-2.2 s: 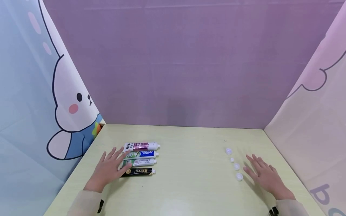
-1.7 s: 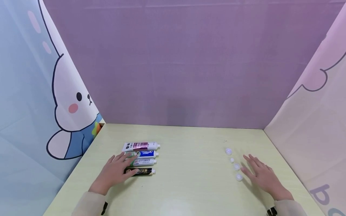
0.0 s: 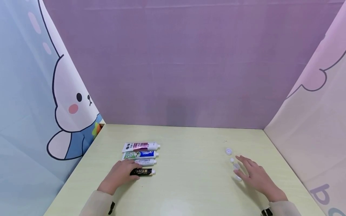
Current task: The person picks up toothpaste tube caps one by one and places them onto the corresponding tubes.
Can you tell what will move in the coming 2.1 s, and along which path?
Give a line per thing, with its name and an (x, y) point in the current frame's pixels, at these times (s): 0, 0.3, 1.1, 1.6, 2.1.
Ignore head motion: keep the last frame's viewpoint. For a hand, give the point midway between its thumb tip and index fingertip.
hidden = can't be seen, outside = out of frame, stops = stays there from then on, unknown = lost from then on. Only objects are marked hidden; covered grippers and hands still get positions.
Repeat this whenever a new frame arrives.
black toothpaste tube: (138, 172) (138, 173) (142, 168) (152, 164) (158, 165)
left hand: (139, 174) (139, 174) (143, 169) (152, 164) (159, 166)
right hand: (235, 164) (236, 164) (236, 168) (237, 171) (236, 173)

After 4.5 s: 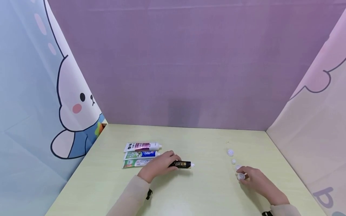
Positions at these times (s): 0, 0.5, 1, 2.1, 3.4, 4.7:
white toothpaste cap: (241, 176) (238, 174) (228, 171) (208, 167) (198, 168) (198, 166)
right hand: (237, 178) (235, 175) (226, 172) (206, 168) (197, 170) (196, 165)

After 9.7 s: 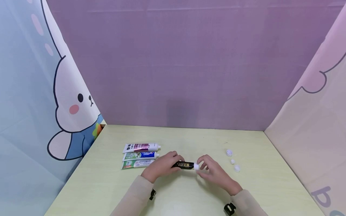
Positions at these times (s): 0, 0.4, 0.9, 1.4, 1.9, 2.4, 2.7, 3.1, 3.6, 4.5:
white toothpaste cap: (196, 166) (196, 166) (196, 166) (196, 166) (196, 167) (197, 167) (196, 167) (197, 166) (198, 166) (204, 165)

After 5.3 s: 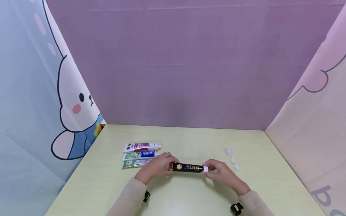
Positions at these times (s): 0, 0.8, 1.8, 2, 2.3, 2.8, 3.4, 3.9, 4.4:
green and white toothpaste tube: (138, 163) (138, 163) (138, 163) (138, 163) (138, 163) (138, 163) (142, 162) (142, 162) (143, 157)
left hand: (175, 168) (175, 173) (173, 172) (170, 169) (161, 165) (147, 164) (144, 166) (145, 165) (147, 160)
right hand: (202, 172) (202, 176) (201, 175) (203, 173) (208, 170) (214, 168) (220, 166) (222, 165) (225, 165)

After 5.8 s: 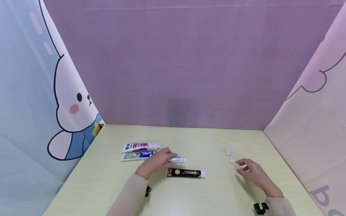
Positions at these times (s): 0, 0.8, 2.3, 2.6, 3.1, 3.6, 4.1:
green and white toothpaste tube: (172, 160) (176, 161) (177, 161) (178, 162) (178, 164) (180, 164) (181, 162)
white toothpaste cap: (236, 167) (237, 168) (231, 166) (223, 166) (213, 165) (203, 164) (197, 163)
left hand: (174, 160) (178, 161) (179, 162) (180, 162) (181, 162) stops
right hand: (235, 167) (236, 169) (228, 168) (222, 168) (211, 167) (200, 166) (196, 166)

